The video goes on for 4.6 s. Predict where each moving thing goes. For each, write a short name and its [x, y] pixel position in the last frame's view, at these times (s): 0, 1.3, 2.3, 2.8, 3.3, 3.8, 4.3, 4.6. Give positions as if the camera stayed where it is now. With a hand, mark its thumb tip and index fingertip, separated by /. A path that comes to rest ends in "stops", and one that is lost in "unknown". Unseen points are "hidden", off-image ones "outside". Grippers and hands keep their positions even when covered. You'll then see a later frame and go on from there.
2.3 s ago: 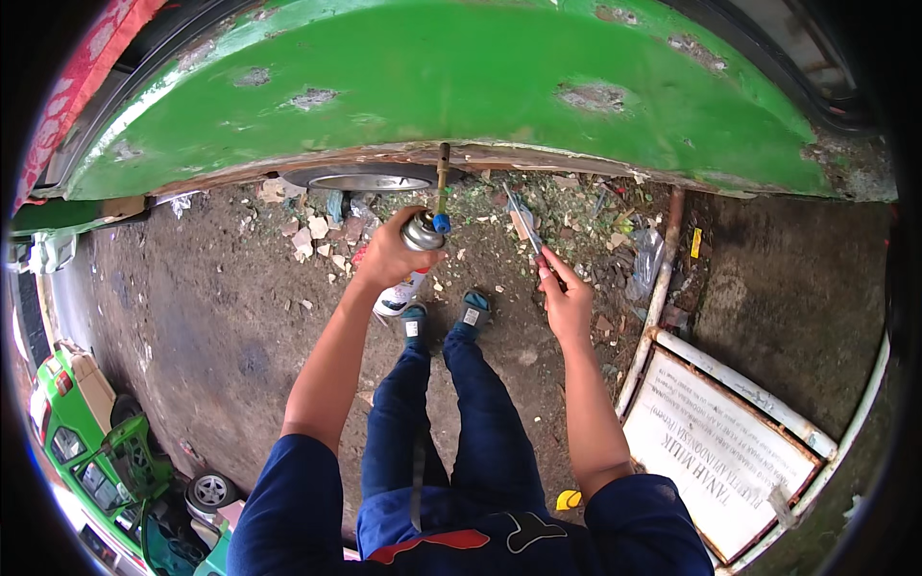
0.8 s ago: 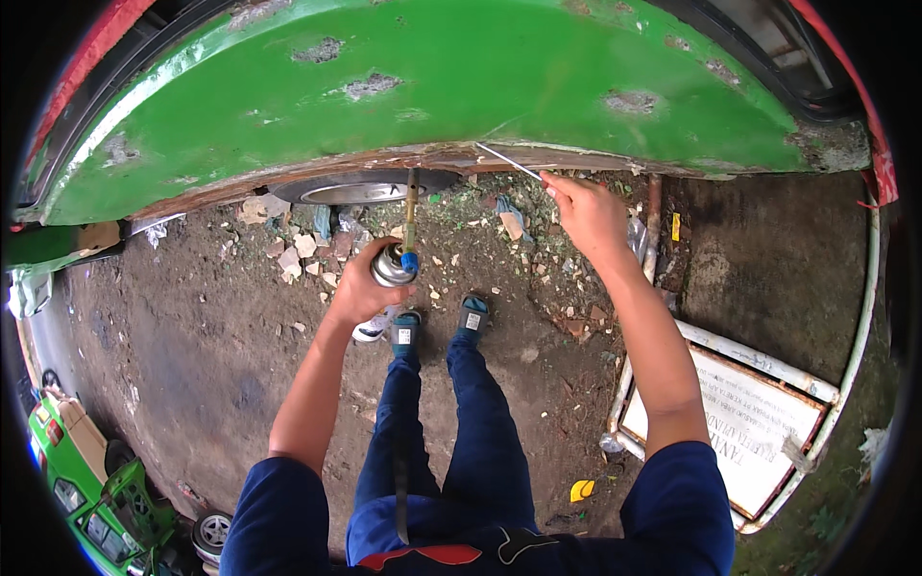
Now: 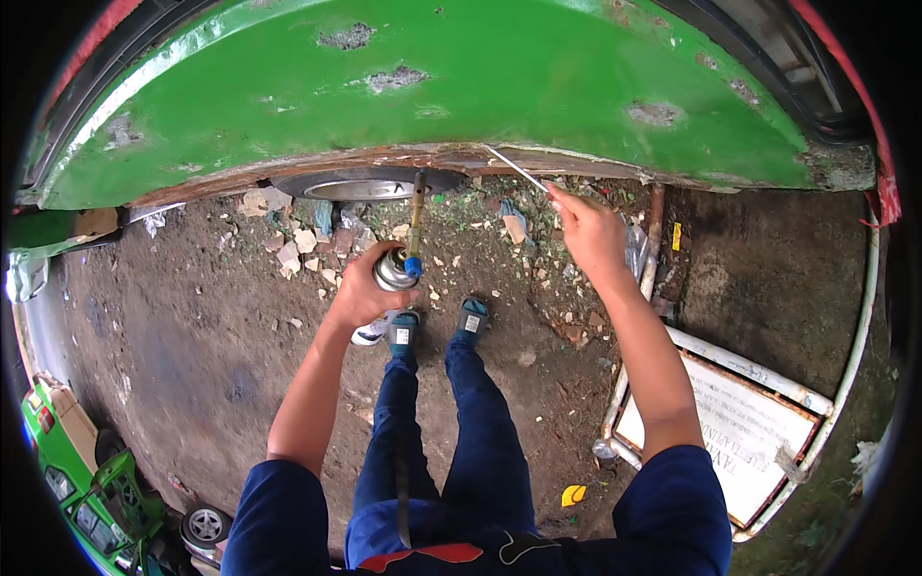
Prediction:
gas canister blowtorch: [395, 271] [392, 269] [382, 273] [375, 261] [366, 273] [400, 241] [405, 234] [404, 231]
red-handled screwdriver: [532, 179] [519, 182] [526, 182] [492, 165] [522, 175] [523, 173] [521, 213] [506, 266]
left hand: [414, 294]/[398, 247] [410, 293]/[396, 246] [401, 297]/[387, 248] [395, 285]/[381, 236] [385, 297]/[371, 250] [414, 267]/[402, 220] [422, 259]/[410, 212] [422, 258]/[408, 212]
right hand: [555, 201]/[546, 185] [537, 209]/[533, 189] [548, 210]/[544, 191] [524, 189]/[519, 174] [543, 197]/[539, 182] [549, 197]/[544, 180] [533, 255]/[538, 233] [513, 301]/[518, 281]

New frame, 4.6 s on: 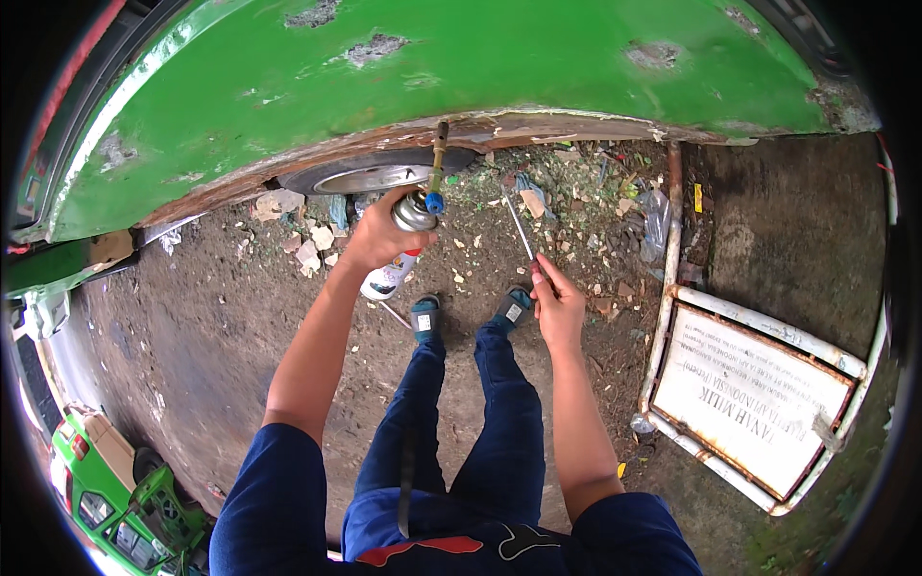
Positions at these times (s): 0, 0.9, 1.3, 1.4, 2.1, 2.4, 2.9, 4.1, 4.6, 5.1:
gas canister blowtorch: [413, 213] [417, 206] [404, 221] [394, 228] [359, 248] [361, 246] [370, 253] [403, 235] [415, 211] [415, 207]
red-handled screwdriver: [524, 239] [539, 249] [519, 182] [504, 159] [504, 144] [496, 139] [506, 142] [541, 182] [529, 231] [526, 263]
left hand: [435, 238]/[417, 193] [438, 232]/[418, 186] [423, 246]/[405, 200] [412, 253]/[397, 205] [382, 269]/[363, 223] [386, 270]/[365, 221] [390, 278]/[376, 230] [423, 260]/[403, 209] [431, 236]/[413, 189] [433, 233]/[413, 187]
right hand: [535, 275]/[539, 254] [546, 283]/[551, 262] [547, 228]/[547, 199] [538, 190]/[532, 169] [531, 162]/[525, 154] [528, 158]/[518, 148] [541, 164]/[532, 153] [560, 208]/[560, 192] [546, 267]/[546, 250] [540, 295]/[539, 281]

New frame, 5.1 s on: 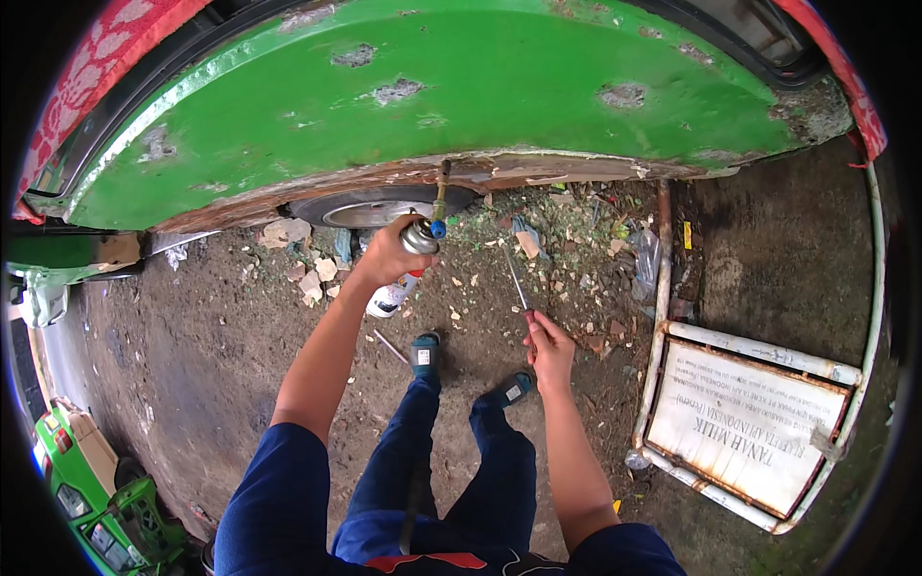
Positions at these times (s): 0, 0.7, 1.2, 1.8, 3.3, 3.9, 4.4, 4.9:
gas canister blowtorch: [419, 238] [423, 236] [425, 238] [420, 238] [410, 250] [389, 278] [394, 287] [396, 285]
red-handled screwdriver: [520, 294] [520, 294] [521, 296] [515, 210] [475, 181] [492, 178] [510, 175] [505, 171]
left hand: [436, 261]/[418, 220] [438, 259]/[421, 217] [439, 260]/[423, 218] [436, 264]/[420, 221] [427, 273]/[410, 231] [405, 299]/[391, 255] [411, 306]/[398, 264] [414, 307]/[401, 265]
right hand: [533, 324]/[532, 311] [530, 325]/[531, 313] [529, 330]/[530, 318] [536, 237]/[537, 222] [502, 194]/[497, 187] [519, 200]/[517, 191] [534, 194]/[532, 189] [536, 188]/[530, 179]

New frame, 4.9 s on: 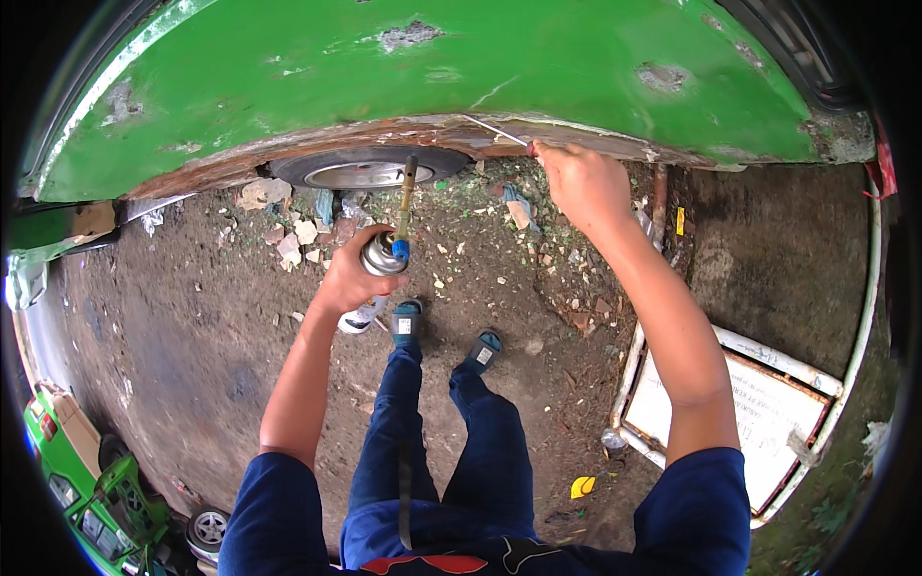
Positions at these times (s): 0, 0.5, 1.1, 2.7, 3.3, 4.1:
gas canister blowtorch: [382, 255] [379, 257] [387, 255] [396, 317] [398, 367] [543, 364]
red-handled screwdriver: [511, 137] [512, 148] [513, 145] [614, 340] [657, 406] [710, 403]
left hand: [401, 281]/[387, 232] [400, 281]/[383, 232] [408, 280]/[391, 230] [407, 343]/[395, 278] [419, 411]/[411, 331] [546, 400]/[569, 322]
right hand: [545, 159]/[539, 149] [539, 173]/[533, 166] [547, 167]/[540, 158] [616, 382]/[619, 359] [643, 457]/[645, 428] [678, 441]/[692, 417]

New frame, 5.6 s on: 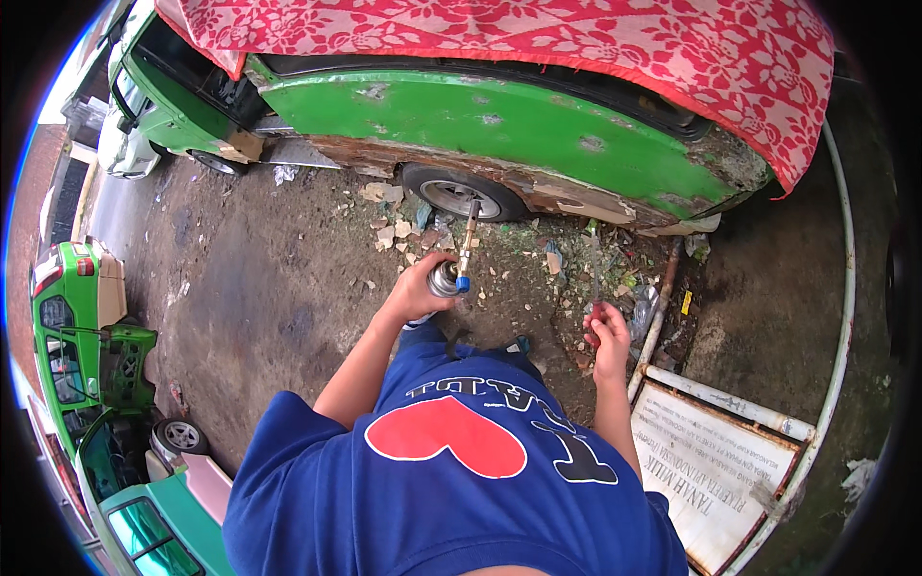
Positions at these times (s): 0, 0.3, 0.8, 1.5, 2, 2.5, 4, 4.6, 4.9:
gas canister blowtorch: [445, 279] [390, 251] [321, 246] [343, 245] [391, 248] [465, 249] [556, 223] [560, 226] [552, 225]
red-handled screwdriver: [598, 297] [550, 269] [433, 240] [471, 289] [516, 340] [576, 337] [612, 235] [609, 248] [602, 250]
left hand: [456, 300]/[452, 260] [397, 271]/[397, 233] [327, 262]/[328, 230] [347, 263]/[354, 230] [390, 267]/[406, 237] [461, 268]/[476, 239] [559, 238]/[564, 216] stops
right hand: [594, 321]/[597, 303] [544, 305]/[551, 286] [431, 282]/[437, 264] [454, 329]/[469, 313] [485, 369]/[504, 359] [552, 365]/[566, 356] [608, 250]/[613, 248] [604, 266]/[607, 265] [599, 265]/[602, 264]

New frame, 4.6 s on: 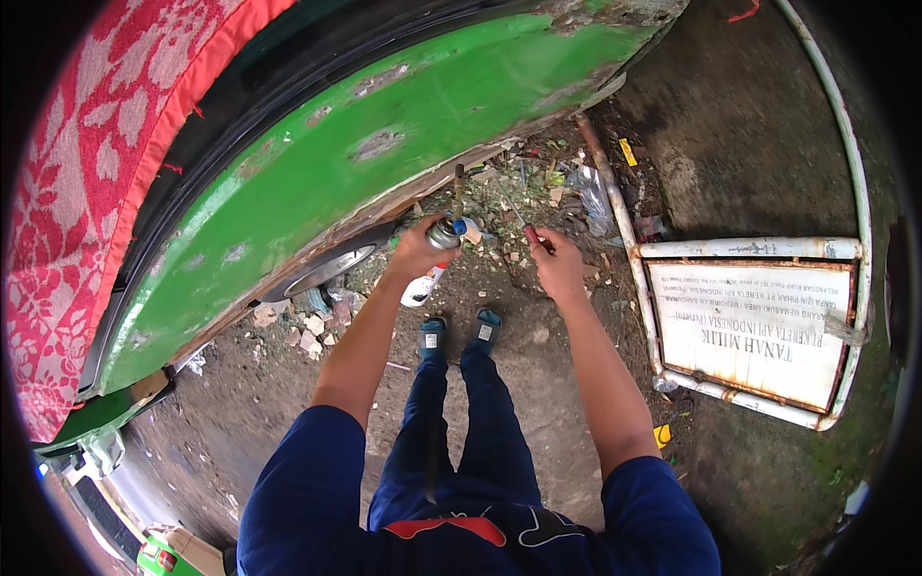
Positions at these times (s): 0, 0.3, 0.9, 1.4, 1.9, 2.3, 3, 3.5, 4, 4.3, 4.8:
gas canister blowtorch: [442, 236] [433, 244] [423, 256] [419, 265] [402, 275] [392, 277] [385, 274] [379, 282] [375, 287] [370, 291] [359, 303]
red-handled screwdriver: [520, 216] [514, 224] [507, 232] [511, 246] [489, 263] [480, 261] [477, 262] [471, 265] [465, 262] [456, 262] [404, 239]
left hand: [458, 254]/[441, 219] [451, 260]/[435, 224] [441, 271]/[422, 237] [438, 279]/[416, 245] [418, 289]/[398, 255] [410, 292]/[389, 256] [404, 288]/[384, 255] [396, 294]/[377, 262] [393, 300]/[373, 268] [389, 303]/[367, 272] [378, 315]/[356, 284]
right hand: [532, 245]/[534, 236] [525, 249]/[526, 239] [518, 259]/[516, 249] [522, 275]/[522, 263] [502, 294]/[500, 279] [494, 292]/[494, 277] [491, 293]/[490, 279] [485, 295]/[484, 280] [480, 294]/[479, 279] [473, 294]/[472, 279] [427, 261]/[426, 246]

